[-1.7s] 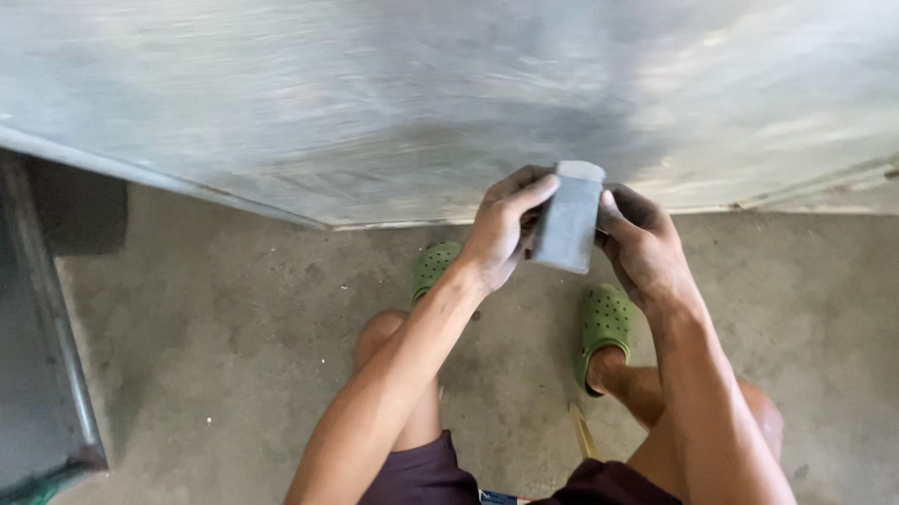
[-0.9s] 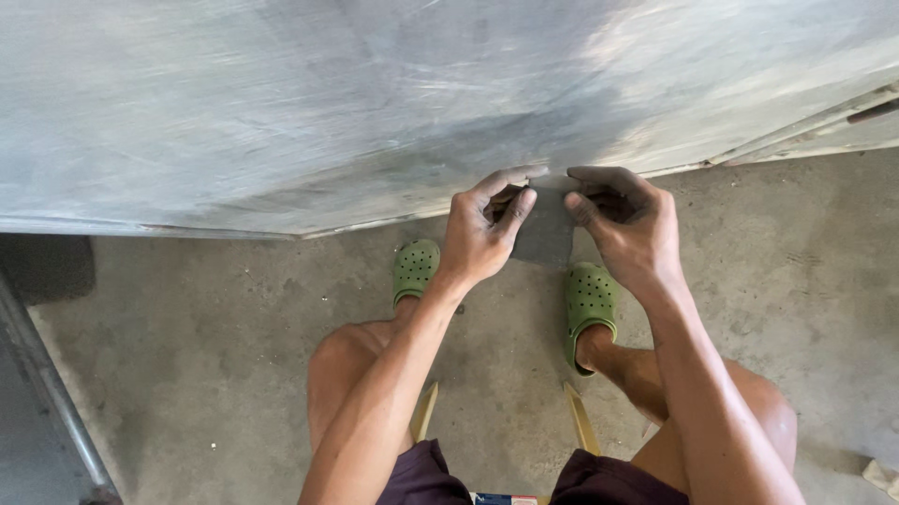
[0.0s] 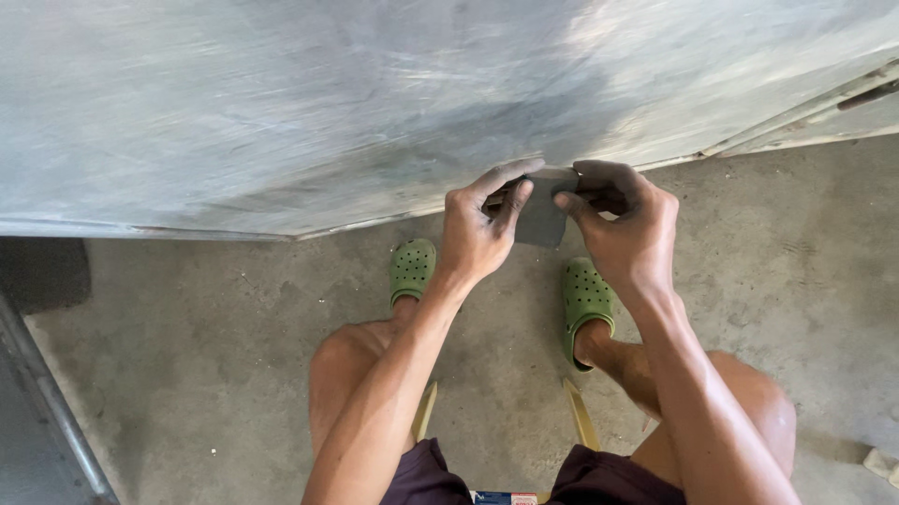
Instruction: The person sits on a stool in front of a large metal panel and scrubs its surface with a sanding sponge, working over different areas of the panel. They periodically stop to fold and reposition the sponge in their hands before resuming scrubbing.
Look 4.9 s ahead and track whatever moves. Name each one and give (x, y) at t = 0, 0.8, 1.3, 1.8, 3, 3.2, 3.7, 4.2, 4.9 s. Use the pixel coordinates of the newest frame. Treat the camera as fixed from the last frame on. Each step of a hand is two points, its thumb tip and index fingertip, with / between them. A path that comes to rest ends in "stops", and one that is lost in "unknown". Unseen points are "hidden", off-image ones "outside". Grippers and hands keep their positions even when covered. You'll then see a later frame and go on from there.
gray sanding sponge: (544, 208) (547, 210) (537, 239) (538, 232) (525, 197) (522, 191) (504, 176) (506, 178) (488, 174)
left hand: (532, 185)/(539, 164) (531, 187)/(536, 169) (511, 195)/(525, 185) (514, 187)/(533, 147) (520, 189)/(512, 164) (533, 202)/(515, 159) (517, 195)/(494, 149) (519, 199)/(499, 155) (493, 189)/(481, 149)
right hand: (560, 196)/(581, 170) (580, 185)/(587, 175) (582, 214)/(554, 193) (571, 201)/(554, 189) (523, 169)/(534, 158) (522, 168)/(535, 151) (496, 186)/(532, 141) (491, 196)/(526, 147) (479, 184)/(510, 145)

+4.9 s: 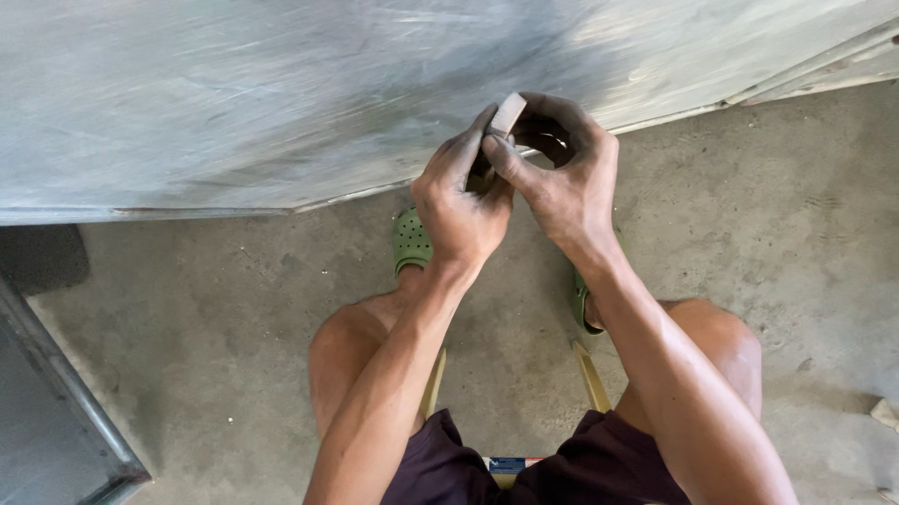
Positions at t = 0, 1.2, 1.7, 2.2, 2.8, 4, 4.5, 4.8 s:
gray sanding sponge: (499, 133) (587, 54) (481, 101) (627, 53) (491, 106) (566, 100) (560, 116) (555, 127)
left hand: (504, 151)/(491, 105) (444, 143)/(431, 116) (444, 149)/(434, 124) (486, 149)/(476, 117) (483, 148)/(463, 114) (501, 166)/(489, 138) (511, 169)/(504, 142) (489, 179)/(482, 156)
right hand: (489, 146)/(522, 99) (653, 29)/(628, 41) (505, 74)/(507, 84) (719, 15)/(693, 44) (530, 64)/(517, 78) (598, 66)/(609, 59) unknown

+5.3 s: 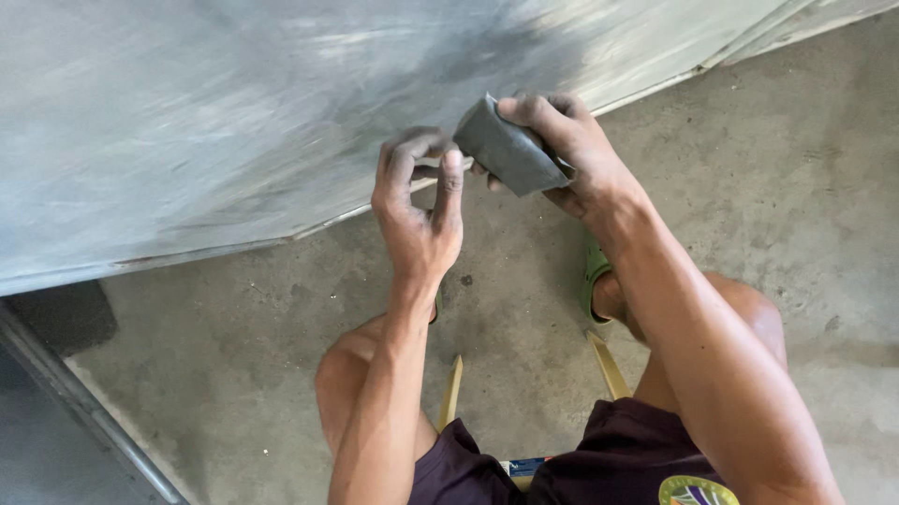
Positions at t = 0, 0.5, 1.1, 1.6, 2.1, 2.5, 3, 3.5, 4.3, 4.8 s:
gray sanding sponge: (508, 149) (523, 186) (532, 204) (536, 164) (697, 30) (568, 67) (567, 63) (711, 30) (570, 68) (494, 185)
left hand: (459, 154)/(443, 130) (504, 171)/(483, 140) (512, 188)/(495, 159) (483, 154)/(474, 141) (458, 188)/(456, 174) (443, 192)/(441, 181) (397, 159)/(379, 132) (361, 171)/(350, 139) (371, 177)/(362, 139) (458, 173)/(451, 151)
right hand: (506, 110)/(491, 120) (511, 142)/(503, 159) (520, 160)/(519, 172) (549, 110)/(551, 116) outside (601, 9)/(603, 29) (592, 26)/(584, 55) outside (522, 64)/(550, 44) (473, 154)/(487, 172)

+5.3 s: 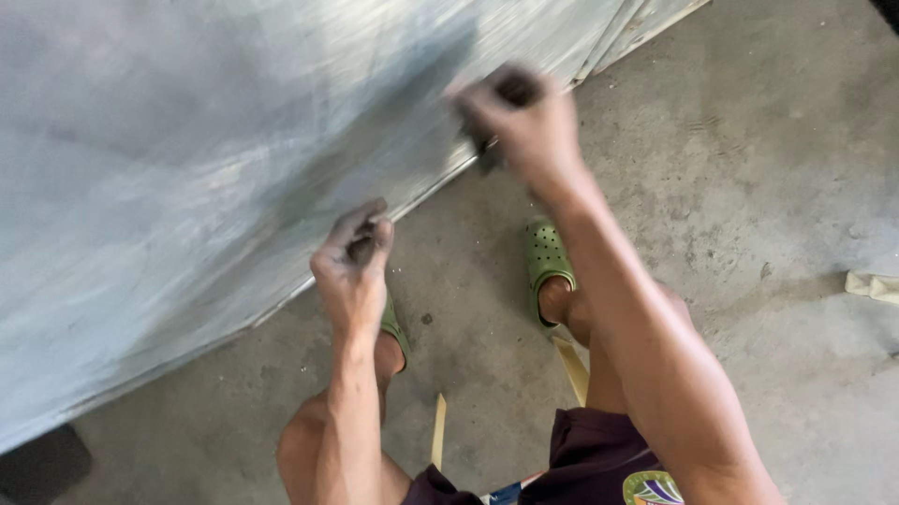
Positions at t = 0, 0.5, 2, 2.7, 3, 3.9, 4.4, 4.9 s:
gray sanding sponge: (482, 126) (518, 41) (339, 265) (415, 261) (497, 133) (501, 123) (383, 232) (363, 211)
left hand: (391, 225)/(381, 209) (347, 256)/(342, 245) (296, 256)/(300, 240) (380, 248)/(374, 234) (338, 243)/(328, 225) (268, 257)/(261, 248) (263, 257)/(256, 249) (257, 260)/(252, 250)
right hand: (474, 93)/(481, 100) (532, 2)/(534, 37) (317, 237)/(328, 248) (397, 231)/(402, 236) (503, 101)/(506, 112) (507, 94)/(509, 102) (371, 210)/(384, 222) (372, 181)/(372, 188)

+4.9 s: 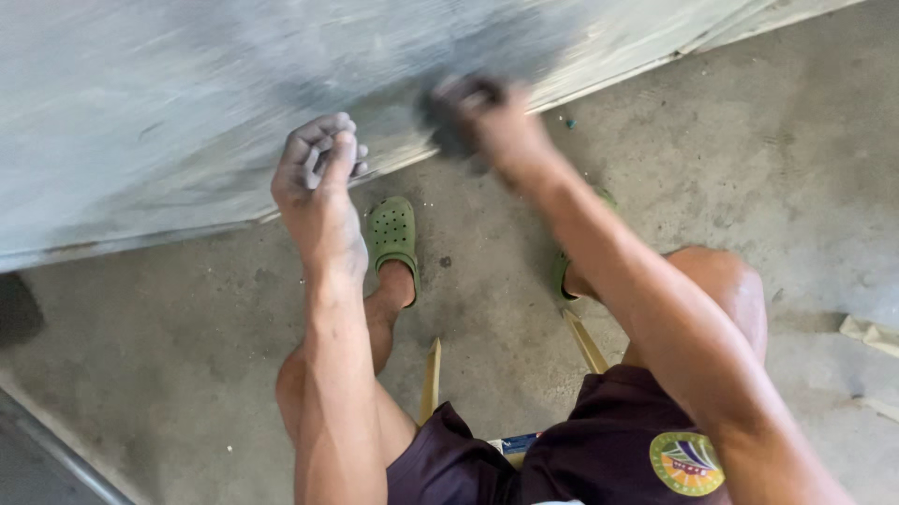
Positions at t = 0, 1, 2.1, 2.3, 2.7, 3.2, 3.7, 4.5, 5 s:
gray sanding sponge: (449, 121) (588, 63) (462, 93) (610, 39) (491, 61) (350, 123) (654, 35) (340, 147) (482, 167)
left hand: (344, 136)/(338, 123) (250, 139)/(320, 111) (264, 141)/(316, 111) (273, 143)/(315, 120) (289, 146)/(315, 109) (286, 146)/(310, 93) (288, 147)/(307, 104) (279, 148)/(313, 108) (439, 141)/(443, 135)
right hand: (474, 88)/(465, 97) (615, 13)/(600, 27) (488, 55)/(480, 64) outside/(621, 2) (520, 5)/(524, 23) (358, 67)/(373, 87) outside (334, 112)/(352, 122) (468, 121)/(452, 128)

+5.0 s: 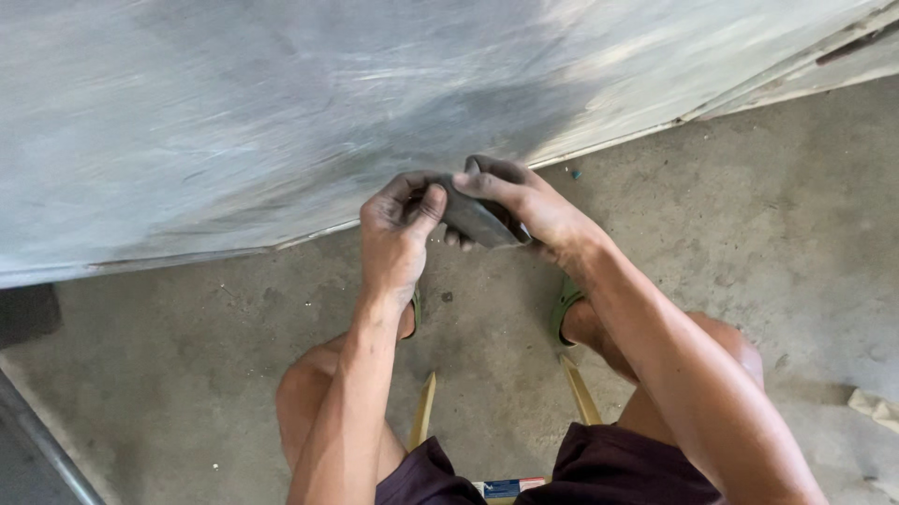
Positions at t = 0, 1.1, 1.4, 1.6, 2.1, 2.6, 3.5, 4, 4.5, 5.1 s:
gray sanding sponge: (478, 215) (415, 89) (280, 233) (327, 222) (435, 265) (505, 289) (577, 142) (504, 172) (414, 186) (423, 253)
left hand: (440, 188)/(444, 182) (280, 211)/(304, 188) (241, 231)/(271, 195) (275, 195)/(304, 176) (361, 175)/(362, 171) (305, 159)/(324, 161) (238, 207)/(253, 204) (238, 205)/(251, 204) (150, 232)/(169, 222) (255, 215)/(274, 217)
right hand: (465, 174)/(453, 176) (446, 49)/(464, 55) (264, 193)/(298, 192) (308, 192)/(318, 206) (421, 242)/(429, 249) (518, 258)/(529, 259) (584, 122)/(592, 129) (506, 154)/(518, 151) (402, 183)/(418, 158) (426, 223)/(399, 230)

